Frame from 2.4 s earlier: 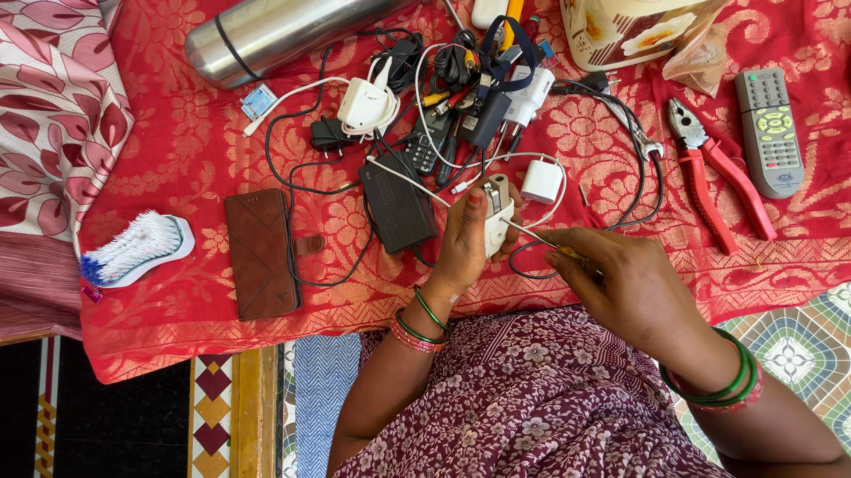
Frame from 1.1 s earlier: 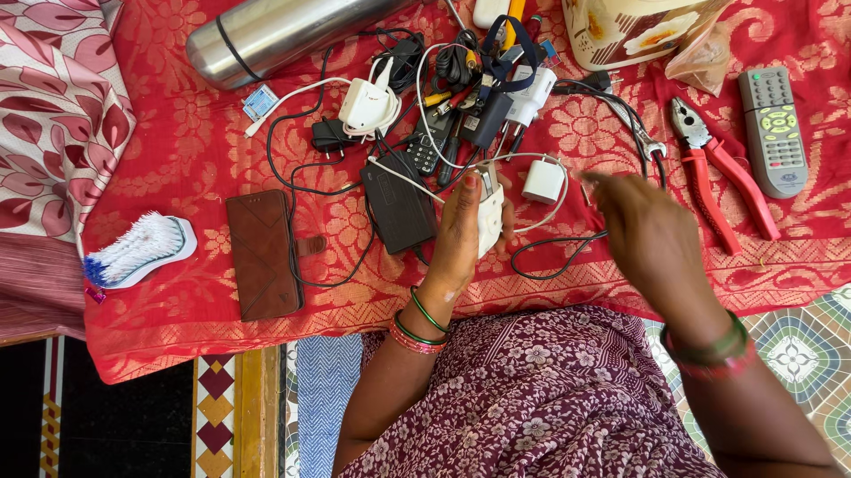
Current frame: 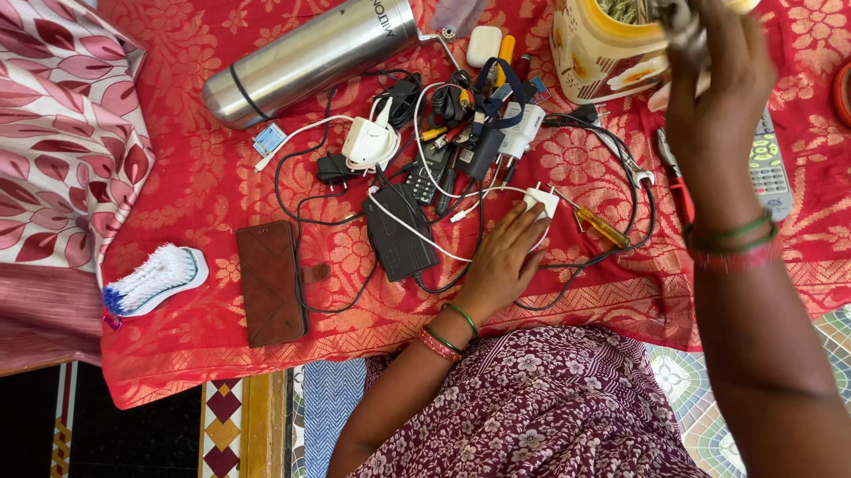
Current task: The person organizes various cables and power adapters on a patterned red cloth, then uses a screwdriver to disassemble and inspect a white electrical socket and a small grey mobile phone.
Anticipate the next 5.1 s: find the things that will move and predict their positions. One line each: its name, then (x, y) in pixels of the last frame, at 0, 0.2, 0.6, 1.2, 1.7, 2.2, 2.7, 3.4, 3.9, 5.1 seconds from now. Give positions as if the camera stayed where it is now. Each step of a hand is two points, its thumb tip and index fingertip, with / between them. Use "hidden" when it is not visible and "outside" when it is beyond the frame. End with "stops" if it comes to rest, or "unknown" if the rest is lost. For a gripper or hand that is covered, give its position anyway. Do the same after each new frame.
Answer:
white electrical socket: (681, 27) (665, 0) (631, 10) hidden hidden hidden hidden hidden hidden hidden
yellow-handled screwdriver: (589, 219) (589, 219) (589, 219) (589, 219) (589, 219) (589, 219) (589, 219) (589, 219) (614, 228) (516, 299)
small grey mobile phone: (427, 173) (427, 173) (427, 173) (415, 147) (423, 142) (432, 135) (435, 116) (499, 153) (488, 234) (471, 237)
black phone back cover: hidden hidden hidden hidden hidden hidden hidden (504, 155) (489, 232) (472, 235)
black power brick: (400, 232) (400, 232) (400, 232) (339, 173) (354, 188) stops
white charger with wound cable: (370, 142) (370, 142) (370, 142) (335, 96) (348, 106) stops
bulky white plug adapter: (521, 130) (521, 130) (521, 130) (526, 102) (522, 103) (517, 103) (521, 108) (525, 116) stops
tangle of black adapters and AV cables: (456, 119) (456, 119) (456, 119) (434, 88) (426, 98) (450, 99) (446, 89) (454, 91) stops
blue lanyard with ID card: (501, 93) (501, 93) (501, 93) (516, 68) (492, 86) (515, 57) stops
left hand: (543, 252)/(546, 217) (541, 254)/(548, 218) (510, 217)/(513, 204) (395, 107)/(399, 104) (410, 138)/(401, 118) (438, 161)/(412, 120) (432, 137)/(397, 104) (505, 160)/(516, 117) (456, 215)/(510, 224) (431, 213)/(469, 211)
right hand: (682, 59)/(694, 14) (689, 13)/outside (658, 48)/(636, 31) (543, 80)/(526, 56) (462, 126)/(447, 104) (510, 87)/(496, 71) (478, 124)/(452, 107) (609, 157)/(603, 143) (646, 238)/(629, 227) (531, 319)/(513, 287)

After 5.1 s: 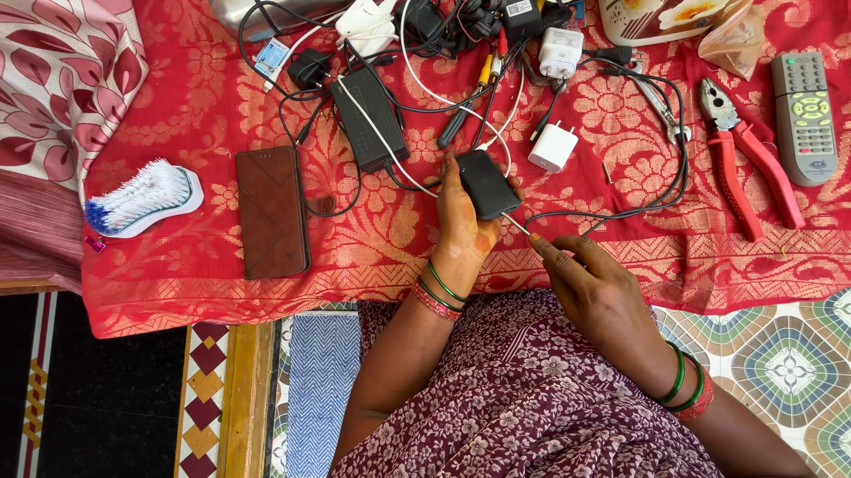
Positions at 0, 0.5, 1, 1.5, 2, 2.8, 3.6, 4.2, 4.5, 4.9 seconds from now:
yellow-handled screwdriver: (543, 246) (531, 237) (528, 242) (538, 250) (618, 255) (594, 264) (632, 207) (630, 226) (636, 225) (609, 211)
small grey mobile phone: (487, 185) (479, 168) (479, 164) (474, 178) (502, 190) (480, 187) (560, 238) (533, 218) (533, 219) (518, 212)
black phone back cover: (487, 185) (482, 169) (480, 168) (475, 182) (513, 193) (488, 187) (570, 238) (546, 214) (545, 216) (526, 208)
left hand: (445, 157)/(485, 158) (439, 152)/(480, 143) (435, 145)/(485, 134) (431, 161)/(481, 153) (456, 161)/(528, 170) (433, 159)/(484, 166) (549, 257)/(583, 248) (532, 239)/(557, 224) (532, 241)/(552, 226) (534, 230)/(532, 225)
right hand: (549, 272)/(534, 236) (532, 267)/(528, 233) (524, 255)/(534, 240) (545, 273)/(534, 243) (607, 276)/(602, 232) (583, 282)/(577, 237) (613, 209)/(590, 192) (629, 253)/(629, 223) (639, 245)/(639, 221) (601, 224)/(598, 211)

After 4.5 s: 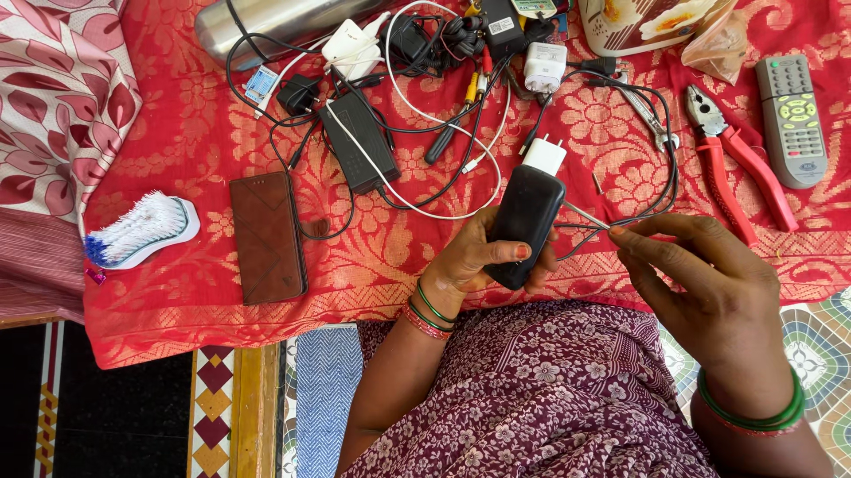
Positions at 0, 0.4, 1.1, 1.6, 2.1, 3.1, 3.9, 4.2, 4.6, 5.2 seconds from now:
yellow-handled screwdriver: (613, 232) (593, 219) (593, 217) (527, 238) hidden hidden (574, 210) (562, 247) (550, 239) (534, 232)
small grey mobile phone: (524, 227) (512, 219) (530, 217) (467, 162) (440, 160) (503, 222) (504, 194) stops
black phone back cover: (524, 227) (512, 217) (531, 213) (501, 187) (555, 126) stops
red phone battery: hidden hidden hidden (469, 156) (443, 154) (457, 172) hidden hidden hidden hidden
left hand: (523, 248)/(544, 232) (528, 237)/(526, 232) (498, 183)/(557, 205) (463, 166)/(495, 153) (428, 157)/(446, 137) (485, 195)/(502, 209) (493, 175)/(485, 147) stops
right hand: (627, 249)/(624, 225) (592, 228)/(588, 216) (575, 215)/(582, 202) (536, 258)/(528, 247) (583, 191)/(585, 170) (663, 195)/(663, 173) (577, 215)/(576, 194) (565, 261)/(559, 239) (550, 252)/(542, 229) (540, 246)/(531, 223)

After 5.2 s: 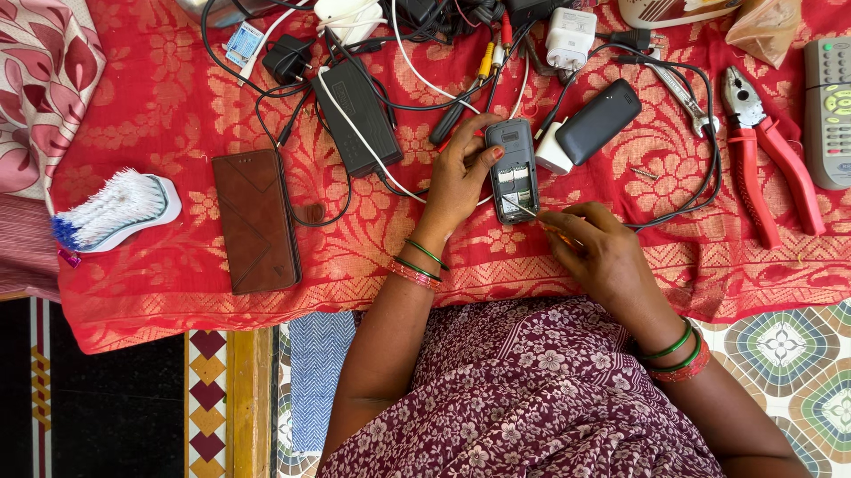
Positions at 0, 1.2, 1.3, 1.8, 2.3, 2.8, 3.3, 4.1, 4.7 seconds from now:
yellow-handled screwdriver: (547, 223) (533, 224) (534, 223) (541, 208) (548, 195) (547, 189) (545, 188) (533, 188) (534, 196)
small grey mobile phone: (512, 171) (505, 161) (502, 160) (502, 154) (514, 162) stops
left hand: (502, 149)/(497, 117) (487, 144)/(474, 125) (485, 142)/(469, 128) (480, 142)/(458, 136) (500, 147)/(482, 135) stops
right hand: (552, 238)/(544, 213) (550, 259)/(542, 230) (551, 258)/(543, 229) (551, 239)/(552, 218) (530, 204)/(541, 190) (531, 196)/(543, 185) (527, 204)/(539, 192) (524, 199)/(537, 187) (526, 206)/(533, 194)

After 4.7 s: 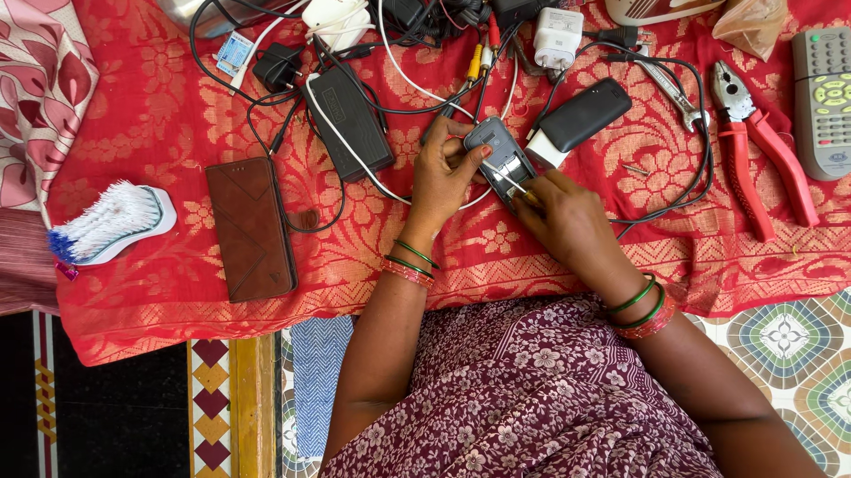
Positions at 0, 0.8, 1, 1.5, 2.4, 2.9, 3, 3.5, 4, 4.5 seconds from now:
yellow-handled screwdriver: (527, 195) (535, 222) (527, 224) (523, 220) (563, 216) (548, 215) (550, 221) (543, 227) (553, 226) (553, 228)
small grey mobile phone: (503, 162) (498, 175) (499, 177) (499, 178) (529, 189) (526, 172) (526, 168) (524, 165) stops
left hand: (488, 145)/(471, 134) (485, 145)/(482, 125) (488, 145)/(487, 126) (490, 147)/(489, 126) (509, 202)/(523, 180) (520, 187)/(522, 154) (519, 183)/(520, 148) (517, 178)/(520, 143) stops
right hand: (518, 205)/(525, 194) (554, 234)/(540, 215) (546, 235)/(531, 216) (543, 240)/(531, 223) (583, 236)/(574, 218) (562, 232)/(557, 214) (554, 236)/(550, 218) (546, 242)/(544, 212) stops

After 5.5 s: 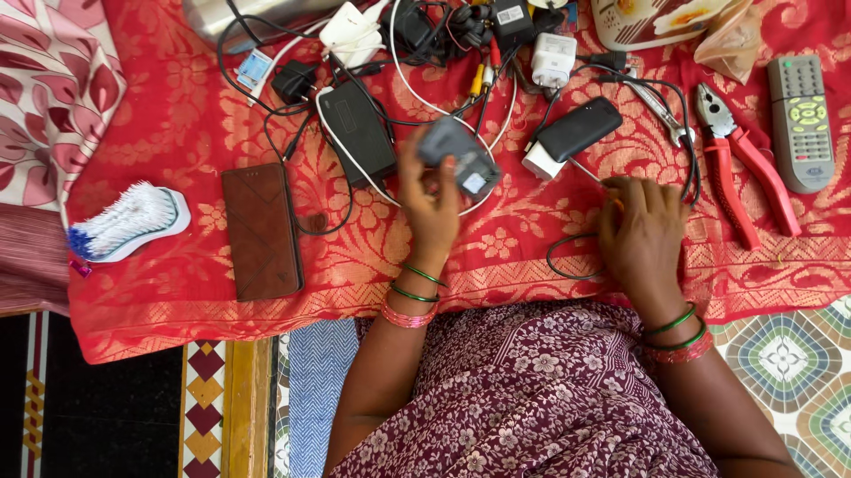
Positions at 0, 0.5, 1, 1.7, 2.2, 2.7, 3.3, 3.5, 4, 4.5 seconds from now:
yellow-handled screwdriver: (605, 186) (634, 176) (634, 176) (634, 176) (634, 176) (634, 176) (634, 176) (634, 176) (634, 176) hidden
small grey mobile phone: (459, 158) (420, 169) (450, 161) (479, 163) (490, 169) (494, 165) (497, 161) (500, 166) (505, 164) (491, 160)
black phone back cover: (580, 127) (580, 127) (580, 127) (580, 127) (580, 127) (580, 127) (580, 127) (580, 127) (580, 127) (602, 123)
red phone battery: hidden hidden (490, 158) (556, 142) (520, 189) (511, 184) (499, 177) (500, 184) (502, 183) (494, 178)
left hand: (448, 160)/(424, 131) (391, 160)/(373, 136) (433, 151)/(416, 123) (468, 153)/(442, 117) (488, 161)/(472, 124) (496, 166)/(483, 127) (495, 174)/(479, 131) (494, 180)/(483, 136) (499, 188)/(485, 136) (492, 175)/(486, 139)
right hand: (601, 200)/(605, 184) (461, 173)/(444, 137) (507, 147)/(509, 130) (570, 138)/(565, 113) (543, 189)/(537, 173) (508, 205)/(492, 186) (504, 196)/(504, 178) (509, 186)/(528, 149) (513, 182)/(527, 160) (605, 155)/(597, 121)

